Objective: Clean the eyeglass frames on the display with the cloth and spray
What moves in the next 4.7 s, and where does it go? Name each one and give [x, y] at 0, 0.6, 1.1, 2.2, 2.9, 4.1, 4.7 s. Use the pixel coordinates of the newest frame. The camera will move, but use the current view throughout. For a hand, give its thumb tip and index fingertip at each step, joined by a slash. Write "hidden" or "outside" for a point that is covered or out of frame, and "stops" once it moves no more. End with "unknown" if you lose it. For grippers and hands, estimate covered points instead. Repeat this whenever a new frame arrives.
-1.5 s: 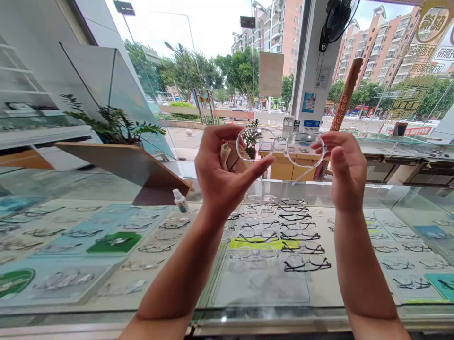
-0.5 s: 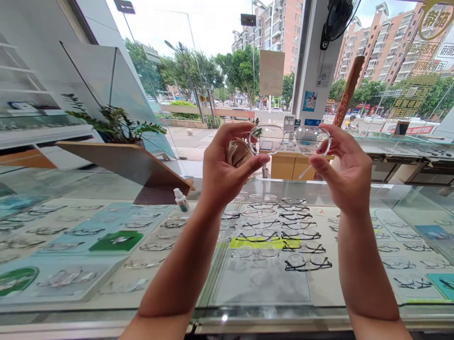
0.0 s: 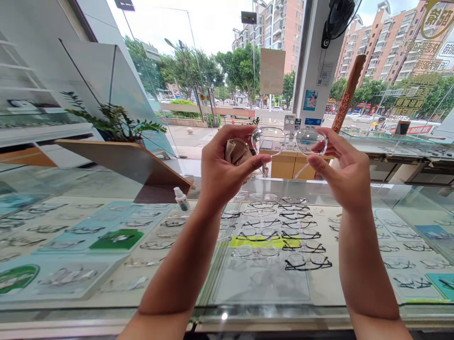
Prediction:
clear-framed eyeglasses: [289, 141] [289, 142] [287, 143] [281, 145] [286, 146] [288, 147] [290, 146]
right hand: [307, 154]/[311, 127] [304, 158]/[310, 128] [300, 160]/[304, 134] [291, 162]/[296, 142] [296, 156]/[309, 131] [301, 160]/[309, 136] [300, 160]/[313, 131]

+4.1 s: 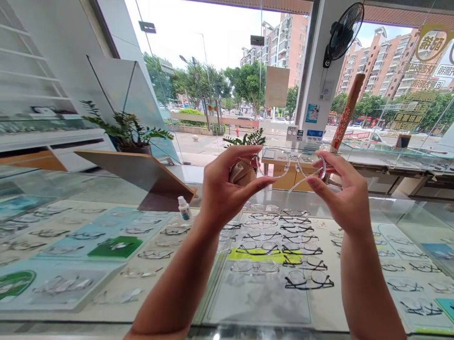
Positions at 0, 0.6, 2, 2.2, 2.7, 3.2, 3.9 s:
clear-framed eyeglasses: [292, 163] [294, 162] [292, 159] [293, 160] [294, 163] [293, 161] [300, 166]
beige cleaning cloth: [240, 172] [245, 169] [245, 172] [246, 172] [248, 172] [246, 171] [260, 197]
left hand: [278, 180]/[262, 151] [273, 171]/[265, 147] [280, 173]/[259, 143] [282, 174]/[263, 144] [281, 174]/[263, 143] [280, 172]/[261, 142] [275, 166]/[285, 170]
right hand: [304, 176]/[312, 153] [303, 176]/[316, 149] [334, 160]/[325, 156] [333, 159]/[322, 160] [331, 161]/[325, 157] [330, 159]/[327, 161] [294, 187]/[296, 161]

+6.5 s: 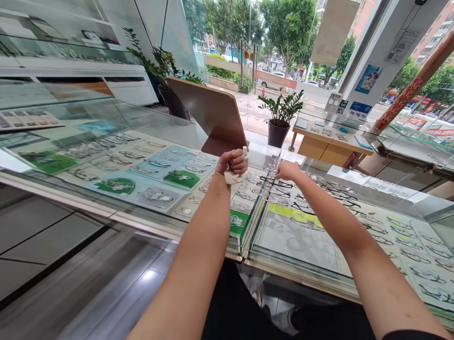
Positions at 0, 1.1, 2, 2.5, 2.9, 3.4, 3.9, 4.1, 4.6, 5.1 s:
clear-framed eyeglasses: [275, 170] [288, 169] stops
clear-framed eyeglasses: hidden [284, 166] [318, 165] [326, 180] [321, 186] stops
beige cleaning cloth: [234, 175] [234, 174] [237, 165] [295, 189] [296, 202] [299, 208] [301, 202] [300, 202] [301, 202] [296, 181]
left hand: [231, 138]/[229, 158] [239, 144]/[232, 159] [238, 151]/[231, 157] [314, 178]/[306, 177] [316, 187]/[308, 187] [325, 196]/[311, 195] [326, 190]/[311, 190] [326, 190]/[311, 189] [326, 190]/[311, 190] [311, 181]/[303, 183]
right hand: [276, 177]/[279, 177] [284, 165]/[281, 166] [322, 166]/[319, 166] [340, 181]/[336, 180] [328, 190]/[321, 188] [325, 193]/[316, 191] [328, 188]/[325, 189] [328, 187]/[326, 189] [327, 191]/[324, 191] [334, 193]/[332, 195]

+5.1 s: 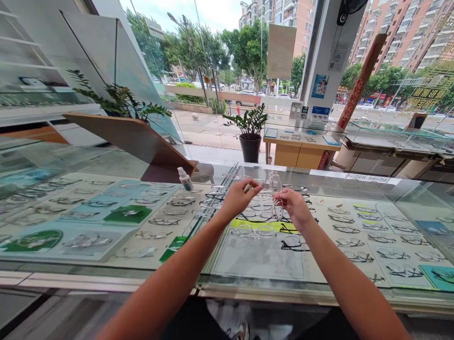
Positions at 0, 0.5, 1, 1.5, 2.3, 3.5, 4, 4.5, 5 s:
clear-framed eyeglasses: [273, 191] [268, 185] [277, 181] [291, 178] [308, 171] [287, 181] [269, 194] stops
beige cleaning cloth: [248, 190] [240, 182] hidden hidden hidden [246, 200] [246, 207] [245, 215] hidden
small white spray bottle: [185, 179] [185, 179] [185, 179] [185, 179] [186, 174] [242, 186] [252, 196] [249, 198] [254, 203]
left hand: [262, 187]/[257, 190] [250, 177]/[248, 174] [272, 202]/[274, 199] [271, 195]/[271, 193] [191, 167]/[181, 171] [246, 179]/[249, 190] [258, 186]/[253, 204] [253, 181]/[251, 209] [260, 187]/[253, 212]
right hand: [280, 194]/[281, 197] [278, 191]/[282, 194] [283, 186]/[285, 190] [294, 180]/[293, 181] [312, 171]/[310, 173] [285, 188]/[287, 189] [269, 199]/[271, 202] [267, 201]/[269, 204] [266, 203]/[269, 206]

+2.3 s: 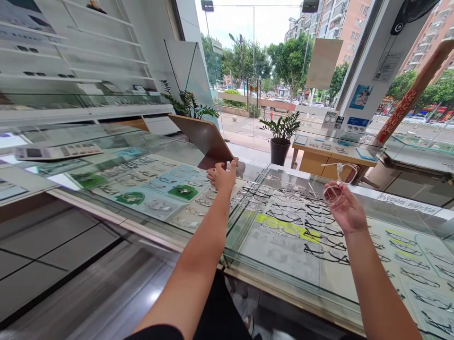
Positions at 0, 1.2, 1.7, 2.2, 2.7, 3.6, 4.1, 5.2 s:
clear-framed eyeglasses: [339, 183] [316, 189] [297, 198] [296, 200] [295, 199] [305, 195] [311, 193] [313, 193]
beige cleaning cloth: hidden [276, 199] [275, 206] [273, 213] hidden hidden hidden hidden
small white spray bottle: [228, 168] [278, 187] [284, 197] [281, 198] [283, 203] [247, 174] [234, 163] [236, 173]
left hand: [232, 163]/[224, 165] [279, 181]/[279, 192] [289, 189]/[280, 205] [285, 183]/[278, 209] [290, 190]/[279, 212] [297, 203]/[277, 217] [239, 164]/[237, 166] [232, 162]/[228, 168]
right hand: [343, 184]/[341, 186] [314, 195]/[315, 197] [297, 203]/[298, 206] [296, 205]/[296, 208] [294, 206]/[295, 209] [306, 198]/[306, 202] [311, 195]/[310, 197] [316, 195]/[314, 195]

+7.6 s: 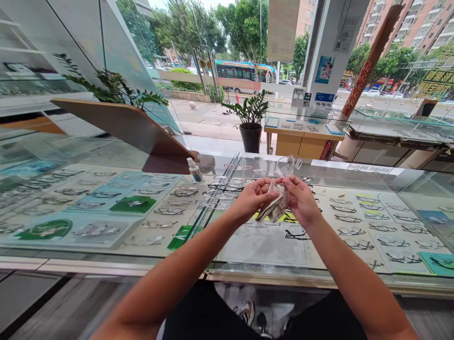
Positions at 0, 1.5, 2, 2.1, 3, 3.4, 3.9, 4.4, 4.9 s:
left hand: [280, 193]/[279, 184] [286, 204]/[279, 212] [284, 205]/[279, 206] [285, 205]/[278, 205] [283, 205]/[276, 214] [286, 206]/[277, 209] [278, 188]/[271, 204] [280, 190]/[278, 200] [285, 204]/[284, 196]

